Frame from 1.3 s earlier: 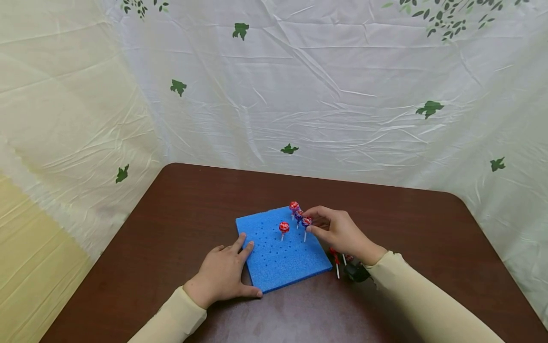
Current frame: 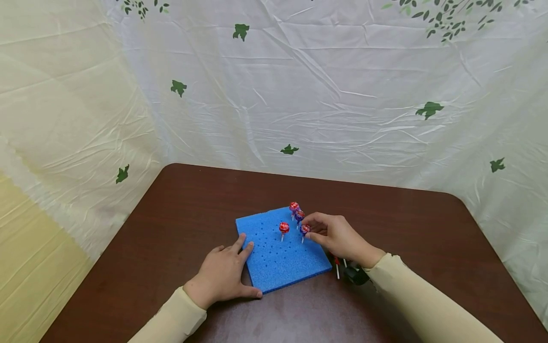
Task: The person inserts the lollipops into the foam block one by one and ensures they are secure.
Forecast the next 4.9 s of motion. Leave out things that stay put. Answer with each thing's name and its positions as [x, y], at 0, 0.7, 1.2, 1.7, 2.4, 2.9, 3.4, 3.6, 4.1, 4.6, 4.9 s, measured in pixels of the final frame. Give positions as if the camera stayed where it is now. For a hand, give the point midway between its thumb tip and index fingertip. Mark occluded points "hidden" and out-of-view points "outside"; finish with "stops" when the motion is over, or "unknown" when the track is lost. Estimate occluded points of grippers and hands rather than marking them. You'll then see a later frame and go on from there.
red wrapped lollipop: [336, 258] [336, 258] [336, 258] [336, 258] [336, 258] [336, 258] [336, 258] [336, 258] [334, 247] stops
right hand: [312, 229] [313, 229] [313, 229] [314, 229] [327, 226] [336, 228] [340, 231] [339, 235] [338, 244] stops

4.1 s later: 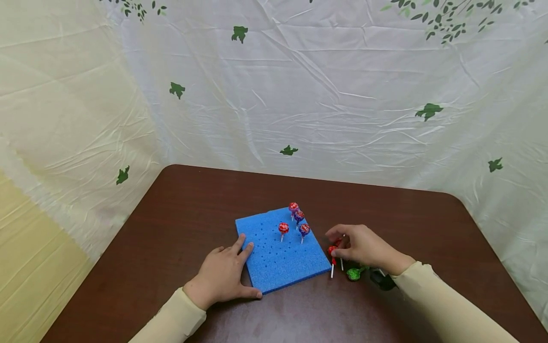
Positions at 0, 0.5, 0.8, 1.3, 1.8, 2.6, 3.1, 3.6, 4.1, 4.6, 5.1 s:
red wrapped lollipop: [332, 251] [331, 249] [330, 249] [331, 249] [332, 246] [331, 231] [328, 231] [326, 230] [323, 231] [318, 234] [315, 235]
right hand: [337, 245] [339, 244] [336, 245] [337, 246] [337, 243] [335, 230] [332, 229] [330, 229] [329, 229] [325, 232] [322, 234]

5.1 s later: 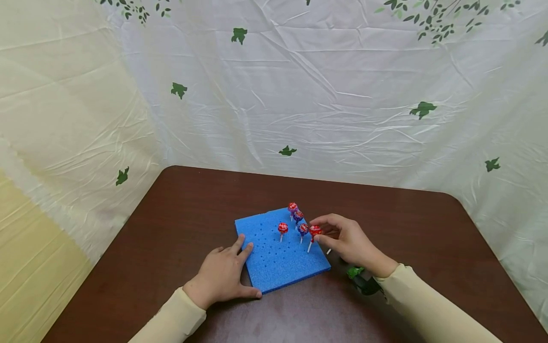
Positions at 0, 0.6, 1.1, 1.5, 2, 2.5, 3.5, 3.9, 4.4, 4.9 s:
right hand: [322, 231] [320, 232] [318, 233] [317, 235] [317, 236] [317, 237] [319, 234] [326, 228] [338, 225] [344, 230]

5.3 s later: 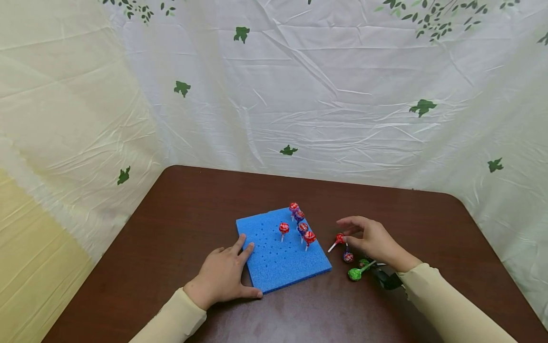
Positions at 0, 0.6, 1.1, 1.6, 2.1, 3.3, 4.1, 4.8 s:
red wrapped lollipop: [340, 239] [340, 240] [341, 239] [337, 233] [339, 229] [335, 196] [299, 185] [279, 193]
left hand: [267, 265] [268, 264] [267, 265] [264, 255] stops
right hand: [348, 231] [348, 232] [346, 236] [343, 232] [345, 227] [339, 197] [303, 186] [285, 193]

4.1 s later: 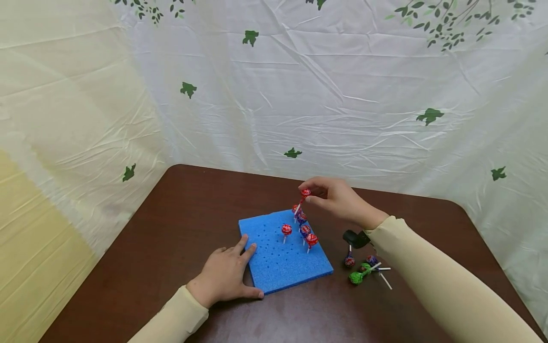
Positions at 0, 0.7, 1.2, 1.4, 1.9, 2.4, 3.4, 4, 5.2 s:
red wrapped lollipop: [306, 193] [285, 201] [281, 205] [281, 207] [281, 208] stops
right hand: [311, 194] [291, 202] [289, 205] [288, 207] [289, 207] [290, 207] [288, 212] [291, 208] [335, 218]

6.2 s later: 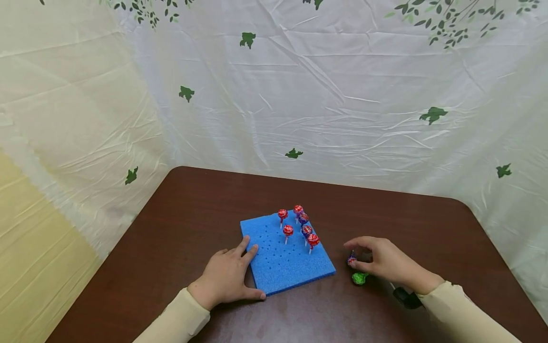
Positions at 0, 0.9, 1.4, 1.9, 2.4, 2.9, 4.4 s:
purple wrapped lollipop: [352, 261] [350, 258] [348, 251] [351, 240] [350, 232] [345, 219] [268, 223]
right hand: [354, 254] [353, 256] [352, 249] [355, 241] [356, 233] [349, 220] [275, 223]

